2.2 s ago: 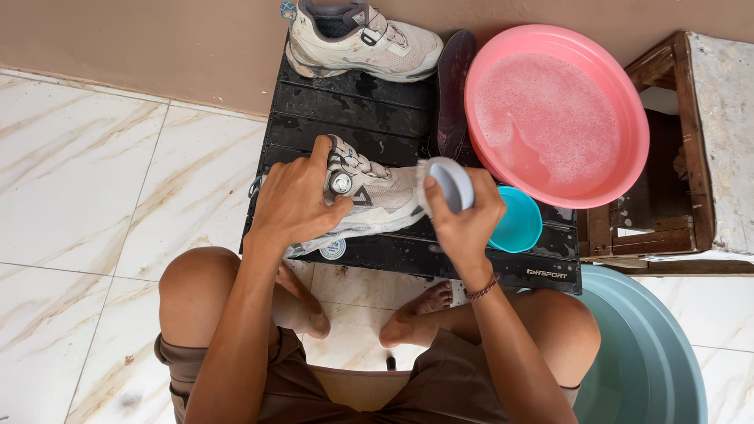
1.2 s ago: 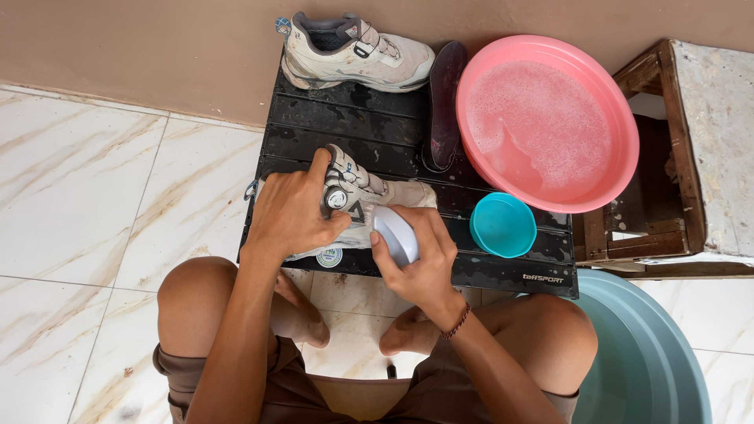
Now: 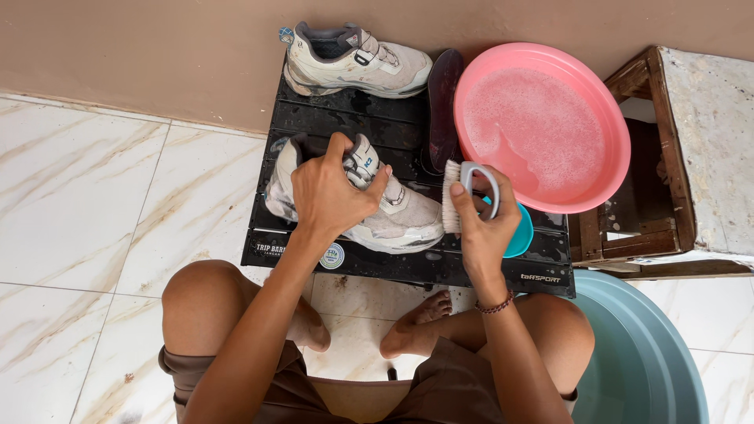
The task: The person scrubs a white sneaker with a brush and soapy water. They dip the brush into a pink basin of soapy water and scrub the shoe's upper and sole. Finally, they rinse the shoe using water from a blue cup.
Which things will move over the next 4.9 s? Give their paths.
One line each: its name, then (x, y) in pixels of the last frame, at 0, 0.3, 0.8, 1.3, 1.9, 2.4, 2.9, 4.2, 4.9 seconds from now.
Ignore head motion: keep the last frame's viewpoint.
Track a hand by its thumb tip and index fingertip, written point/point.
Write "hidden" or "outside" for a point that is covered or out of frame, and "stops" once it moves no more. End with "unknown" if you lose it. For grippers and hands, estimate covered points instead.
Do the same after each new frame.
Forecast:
white sneaker with dial lacing: (357, 198) (365, 185) (376, 183) (377, 182) (377, 185) (376, 190) (374, 187) (367, 190) (366, 186)
grey handled scrub brush: (468, 196) (437, 215) (418, 228) (417, 226) (423, 231) (492, 182) (485, 191) (417, 240) (434, 223)
left hand: (382, 170)/(351, 155) (380, 147)/(347, 139) (380, 148)/(352, 148) (376, 149)/(349, 149) (371, 147)/(342, 151) (374, 158)/(352, 160) (370, 155)/(348, 157) (360, 157)/(340, 163) (361, 154)/(343, 165)
right hand: (463, 183)/(479, 174) (410, 213)/(437, 203) (399, 220)/(420, 215) (399, 218)/(417, 215) (400, 223)/(421, 221) (472, 174)/(495, 172) (461, 183)/(486, 181) (396, 235)/(411, 231) (410, 221)/(429, 211)

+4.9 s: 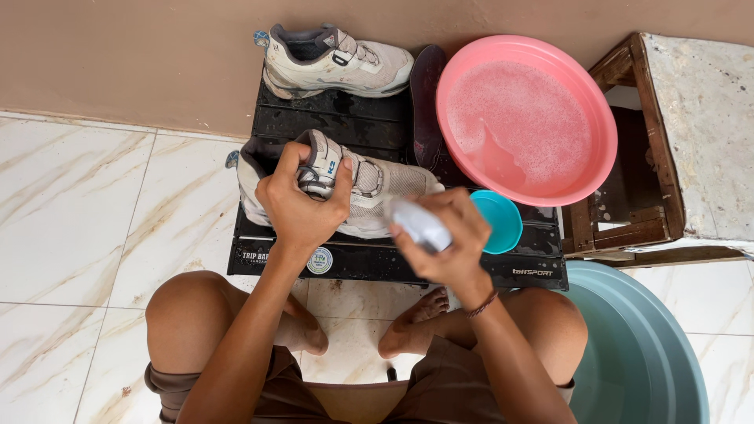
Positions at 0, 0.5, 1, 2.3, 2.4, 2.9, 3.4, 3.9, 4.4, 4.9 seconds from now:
grey handled scrub brush: (417, 224) (403, 239) (431, 213) (415, 223) (410, 213) (432, 206) (427, 198) (424, 190) (402, 220) (416, 213)
left hand: (339, 158)/(321, 169) (336, 158)/(315, 172) (346, 165)/(325, 176) (346, 165)/(328, 173) (354, 164)/(334, 166) (374, 212)/(394, 166) (378, 246)/(387, 190) (381, 243)/(386, 189) (378, 230)/(382, 179) (381, 229)/(379, 177)
right hand: (393, 223)/(412, 212) (380, 237)/(391, 223) (407, 210)/(429, 202) (393, 219)/(411, 210) (389, 209)/(406, 195) (420, 201)/(432, 180) (418, 189)/(429, 168) (419, 180)/(432, 160) (394, 216)/(405, 194) (409, 202)/(423, 181)

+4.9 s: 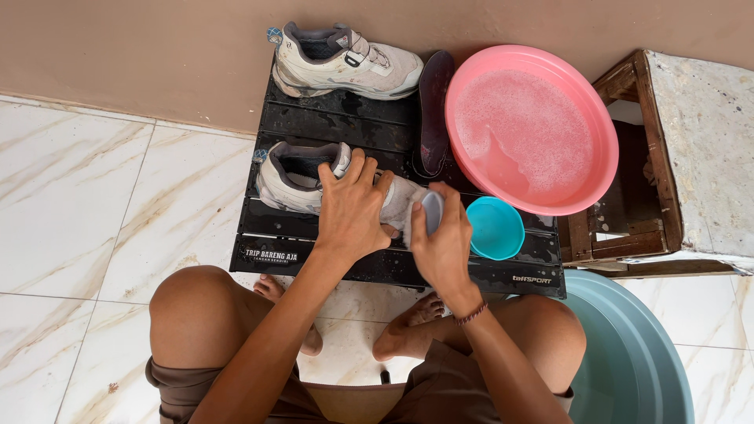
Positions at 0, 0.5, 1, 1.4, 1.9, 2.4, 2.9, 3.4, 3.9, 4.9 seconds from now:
grey handled scrub brush: (424, 216) (437, 186) (428, 214) (424, 214) (434, 207) (429, 243) (416, 197) (415, 198) (434, 237) (423, 202)
left hand: (387, 230)/(387, 178) (390, 233)/(390, 181) (389, 234)/(388, 183) (391, 233)/(389, 181) (376, 244)/(393, 196) (366, 245)/(389, 204) stops
right hand: (417, 205)/(432, 184) (424, 184)/(452, 162) (420, 202)/(448, 189) (413, 208)/(434, 188) (427, 195)/(445, 181) (421, 231)/(438, 215) (406, 186)/(414, 166) (410, 189)/(414, 171) (427, 223)/(430, 209) (418, 194)/(435, 172)

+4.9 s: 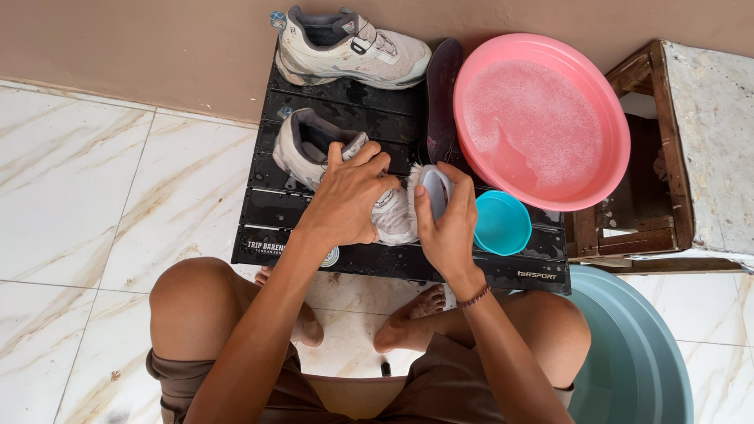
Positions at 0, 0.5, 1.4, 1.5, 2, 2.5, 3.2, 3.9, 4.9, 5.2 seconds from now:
white sneaker with dial lacing: (348, 178) (351, 179) (364, 187) (361, 187) (360, 188) (360, 189) (356, 189) (359, 191) stops
grey handled scrub brush: (428, 196) (431, 189) (409, 229) (403, 242) (395, 226) (396, 225) (393, 245) (404, 215) (377, 271) (350, 305)
left hand: (373, 238)/(391, 192) (396, 200)/(385, 190) (376, 190)/(357, 156) (363, 189)/(346, 154) (353, 184)/(337, 154) (350, 183)/(336, 155) (348, 184)/(334, 157) (352, 186)/(339, 157) (355, 187)/(345, 156) (356, 187)/(346, 156)
right hand: (422, 187)/(441, 165) (432, 173)/(442, 160) (404, 219)/(416, 198) (393, 240)/(410, 214) (379, 227)/(396, 203) (378, 218)/(396, 204) (373, 247)/(391, 237) (394, 205)/(413, 195) (359, 275)/(378, 262) (339, 315)/(344, 308)

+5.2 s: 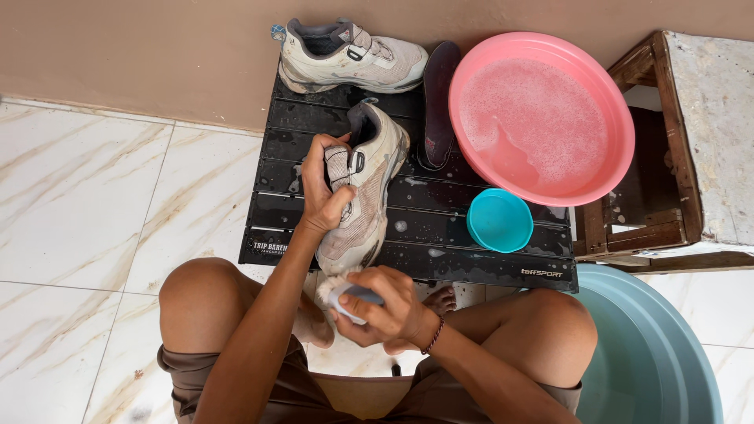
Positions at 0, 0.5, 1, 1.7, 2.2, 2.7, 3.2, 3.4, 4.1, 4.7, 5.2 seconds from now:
grey handled scrub brush: (346, 299) (390, 213) (380, 258) (395, 227) (405, 187) (396, 220) (397, 215) (394, 233) (407, 186) (394, 207) (380, 260)
right hand: (336, 309)/(340, 301) (382, 203)/(397, 188) (369, 255)/(384, 231) (394, 205)/(397, 195) (420, 166)/(423, 156) (402, 195)/(406, 184) (401, 196)/(408, 185) (400, 213)/(406, 202) (417, 168)/(425, 163) (399, 185)/(405, 172) (370, 256)/(379, 239)

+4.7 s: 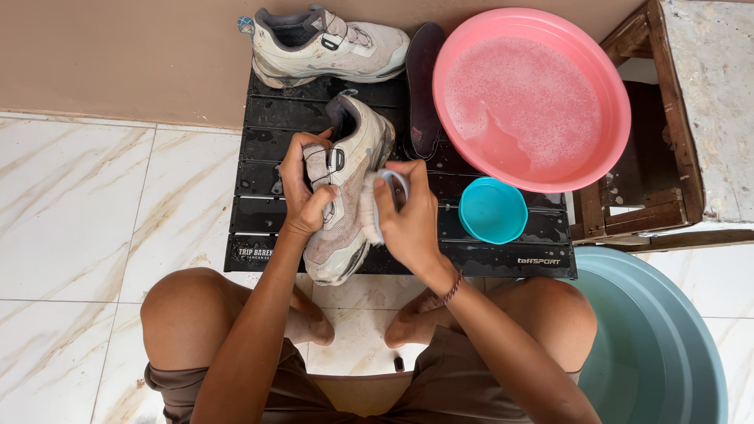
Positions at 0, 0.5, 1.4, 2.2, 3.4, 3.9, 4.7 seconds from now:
white sneaker with dial lacing: (346, 188) (343, 189) (346, 189) (345, 185) (350, 189) (355, 189) (362, 196)
grey handled scrub brush: (382, 203) (369, 260) (514, 126) (367, 224) (364, 237) (377, 225) (409, 169)
left hand: (335, 186)/(325, 156) (334, 187)/(324, 156) (339, 186)/(328, 155) (332, 183)/(321, 153) (340, 186)/(335, 154) (349, 192)/(344, 156) (370, 179)/(359, 163)
right hand: (385, 180)/(391, 166) (358, 257)/(366, 239) (502, 127)/(531, 103) (352, 240)/(362, 182) (345, 251)/(344, 213) (364, 214)/(373, 186) (409, 155)/(426, 137)

